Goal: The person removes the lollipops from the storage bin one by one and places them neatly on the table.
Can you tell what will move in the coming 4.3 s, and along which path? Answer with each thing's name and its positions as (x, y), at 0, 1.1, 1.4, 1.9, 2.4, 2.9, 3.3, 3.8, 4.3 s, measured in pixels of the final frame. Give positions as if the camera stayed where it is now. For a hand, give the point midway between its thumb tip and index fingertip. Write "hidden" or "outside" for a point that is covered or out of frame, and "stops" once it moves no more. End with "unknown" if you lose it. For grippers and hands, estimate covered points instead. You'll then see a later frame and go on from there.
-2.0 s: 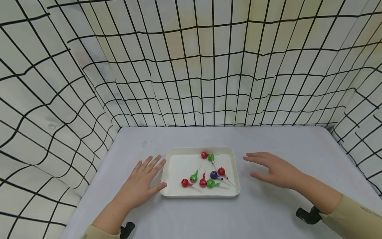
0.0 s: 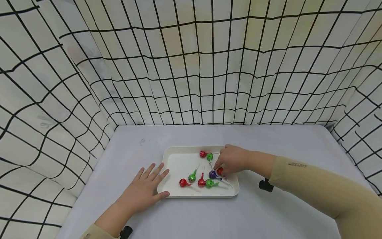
red lollipop: (220, 171) (222, 161) (227, 155) (244, 150) (248, 153) (246, 161) stops
right hand: (210, 173) (213, 162) (218, 156) (235, 150) (239, 153) (236, 161) (235, 161) (234, 160) (234, 157)

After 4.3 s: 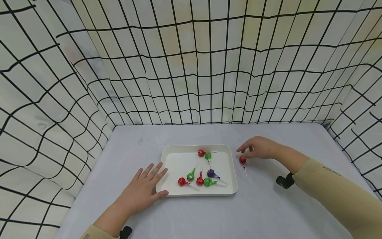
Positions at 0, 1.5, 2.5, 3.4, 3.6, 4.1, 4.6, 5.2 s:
green lollipop: (208, 182) (208, 182) (208, 182) (208, 183) (207, 183) (207, 178) (215, 165) (240, 154)
right hand: (232, 155) (205, 172) (199, 182) (199, 184) (199, 185) (198, 179) (206, 166) (231, 153)

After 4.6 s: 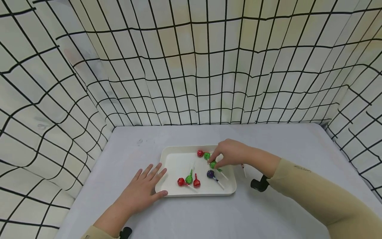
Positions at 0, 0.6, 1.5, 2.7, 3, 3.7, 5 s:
green lollipop: (214, 165) (238, 154) (250, 158) stops
right hand: (205, 166) (229, 153) (240, 158) (239, 156) (239, 154) (231, 153) (205, 170)

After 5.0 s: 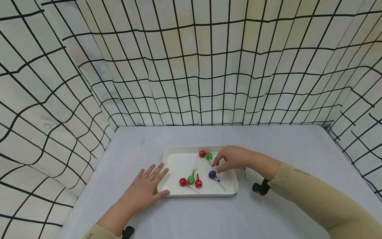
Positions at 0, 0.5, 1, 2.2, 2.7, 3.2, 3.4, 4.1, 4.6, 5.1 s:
purple lollipop: (213, 175) (213, 175) (212, 175) (217, 177) (219, 168) (226, 158) (232, 155) (259, 153) (259, 157) (256, 158)
right hand: (207, 170) (204, 174) (203, 175) (208, 178) (209, 169) (218, 159) (223, 155) (249, 152) (249, 156) (247, 157)

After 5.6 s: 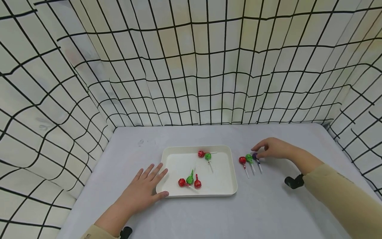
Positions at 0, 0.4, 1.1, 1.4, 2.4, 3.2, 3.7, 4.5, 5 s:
right hand: (245, 154) (245, 153) (237, 150) (224, 148) (203, 154) (198, 157) (200, 160) stops

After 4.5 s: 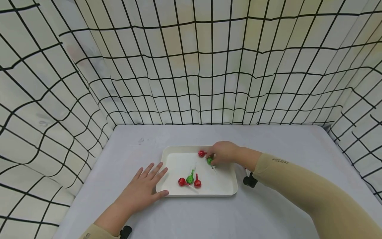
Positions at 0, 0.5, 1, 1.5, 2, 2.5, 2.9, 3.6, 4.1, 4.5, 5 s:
green lollipop: (210, 161) (210, 162) (211, 157) (221, 152) (245, 147) (264, 150) (264, 154) stops
right hand: (201, 162) (201, 162) (202, 159) (212, 152) (236, 147) (253, 149) (254, 154) (253, 156) (254, 153) (254, 152) (249, 152)

